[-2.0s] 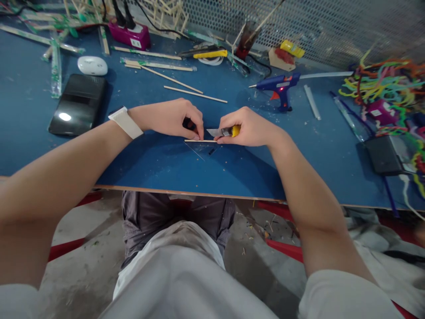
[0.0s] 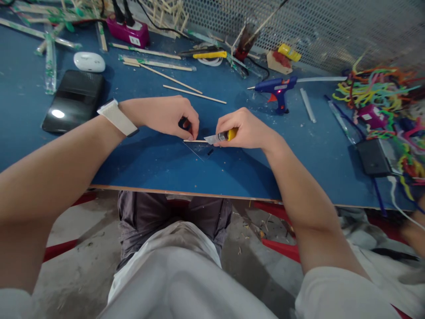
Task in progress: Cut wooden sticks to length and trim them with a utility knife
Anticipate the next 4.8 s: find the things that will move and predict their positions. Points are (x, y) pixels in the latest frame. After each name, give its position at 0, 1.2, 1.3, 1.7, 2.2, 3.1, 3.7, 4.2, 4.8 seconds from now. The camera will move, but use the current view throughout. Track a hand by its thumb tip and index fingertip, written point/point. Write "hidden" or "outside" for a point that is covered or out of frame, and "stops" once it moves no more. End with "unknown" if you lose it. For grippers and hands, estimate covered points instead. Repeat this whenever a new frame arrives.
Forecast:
yellow utility knife: (227, 136) (250, 95) (260, 83) (231, 89) (206, 94) (205, 102) (206, 98) (204, 105) (204, 104)
right hand: (212, 147)/(220, 145) (234, 100)/(241, 99) (240, 88)/(242, 89) (212, 85)/(214, 91) (191, 112)/(190, 113) (190, 100)/(183, 110) (197, 93)/(191, 109) (185, 101)/(187, 114) (190, 99)/(181, 112)

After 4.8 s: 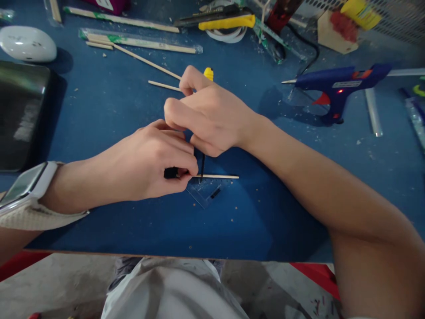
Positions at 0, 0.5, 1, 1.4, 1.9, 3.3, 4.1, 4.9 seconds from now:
short wooden stick: (214, 176) (213, 176) (212, 176) (212, 176) (212, 176) (210, 175) (209, 174) (207, 192)
yellow utility knife: (205, 118) (204, 119) (202, 116) (201, 117) (204, 116) (267, 146) (266, 261) (270, 175)
clear plastic triangle ruler: (207, 190) (207, 190) (207, 190) (207, 190) (207, 190) (207, 190) (213, 215) (240, 160)
left hand: (190, 161)/(186, 181) (192, 163)/(184, 181) (191, 163)/(188, 179) (192, 165)/(188, 180) (190, 164)/(187, 180) (185, 168)/(187, 178) (187, 170)/(189, 174) (191, 174)/(188, 179)
right hand: (180, 114)/(171, 127) (180, 114)/(168, 126) (176, 113)/(168, 124) (175, 121)/(172, 129) (170, 123)/(183, 128) unknown

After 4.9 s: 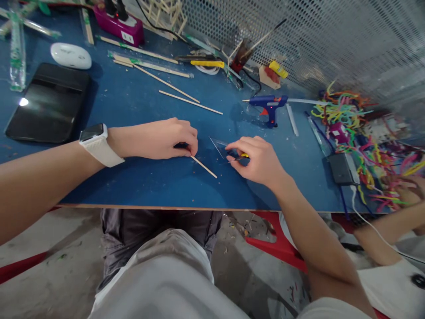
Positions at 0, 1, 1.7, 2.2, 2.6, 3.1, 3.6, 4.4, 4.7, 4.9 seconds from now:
short wooden stick: (203, 166) (195, 174) (194, 175) (195, 175) (195, 175) (195, 175) stops
yellow utility knife: (242, 155) (219, 151) (221, 152) (222, 152) (220, 153) hidden hidden hidden hidden hidden
clear plastic triangle ruler: (222, 148) (219, 132) stops
right hand: (231, 155)/(225, 151) (208, 154)/(202, 155) (201, 159)/(199, 162) (201, 159)/(199, 165) (199, 161)/(197, 162) (202, 161)/(198, 165) (203, 160)/(203, 167) (205, 159)/(201, 165) (207, 159)/(204, 164) (208, 158)/(207, 164)

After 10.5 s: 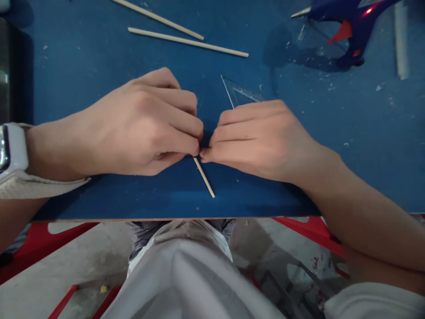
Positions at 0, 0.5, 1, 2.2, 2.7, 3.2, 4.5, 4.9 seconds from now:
short wooden stick: (203, 175) (203, 174) (205, 174) (205, 172) (207, 171) (211, 170) (214, 164) (215, 166)
left hand: (198, 140)/(185, 152) (201, 143)/(186, 153) (198, 144)/(184, 155) (203, 143)/(191, 151) (204, 144)/(193, 152) stops
right hand: (214, 139)/(222, 151) (217, 136)/(221, 151) (216, 133)/(221, 149) (215, 139)/(224, 151) (216, 139)/(223, 147) (217, 142)/(226, 148) (224, 137)/(218, 145) (222, 140)/(216, 147)

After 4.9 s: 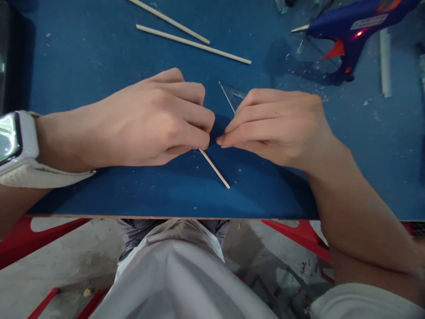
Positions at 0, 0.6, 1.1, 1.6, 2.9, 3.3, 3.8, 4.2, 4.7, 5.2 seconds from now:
left hand: (205, 140)/(195, 149) (204, 129)/(202, 141) (209, 82)/(199, 103) (207, 109)/(211, 112) (207, 141)/(191, 145) (208, 142)/(191, 147) (207, 141)/(194, 146) (212, 134)/(195, 144) (212, 137)/(193, 146) (210, 137)/(197, 142)
right hand: (223, 141)/(216, 147) (222, 139)/(217, 148) (219, 142)/(216, 150) (219, 142)/(218, 150) (225, 137)/(214, 149) (221, 143)/(207, 150) (222, 142)/(215, 151) (221, 141)/(217, 149) (218, 142)/(214, 150) (215, 144)/(211, 149)

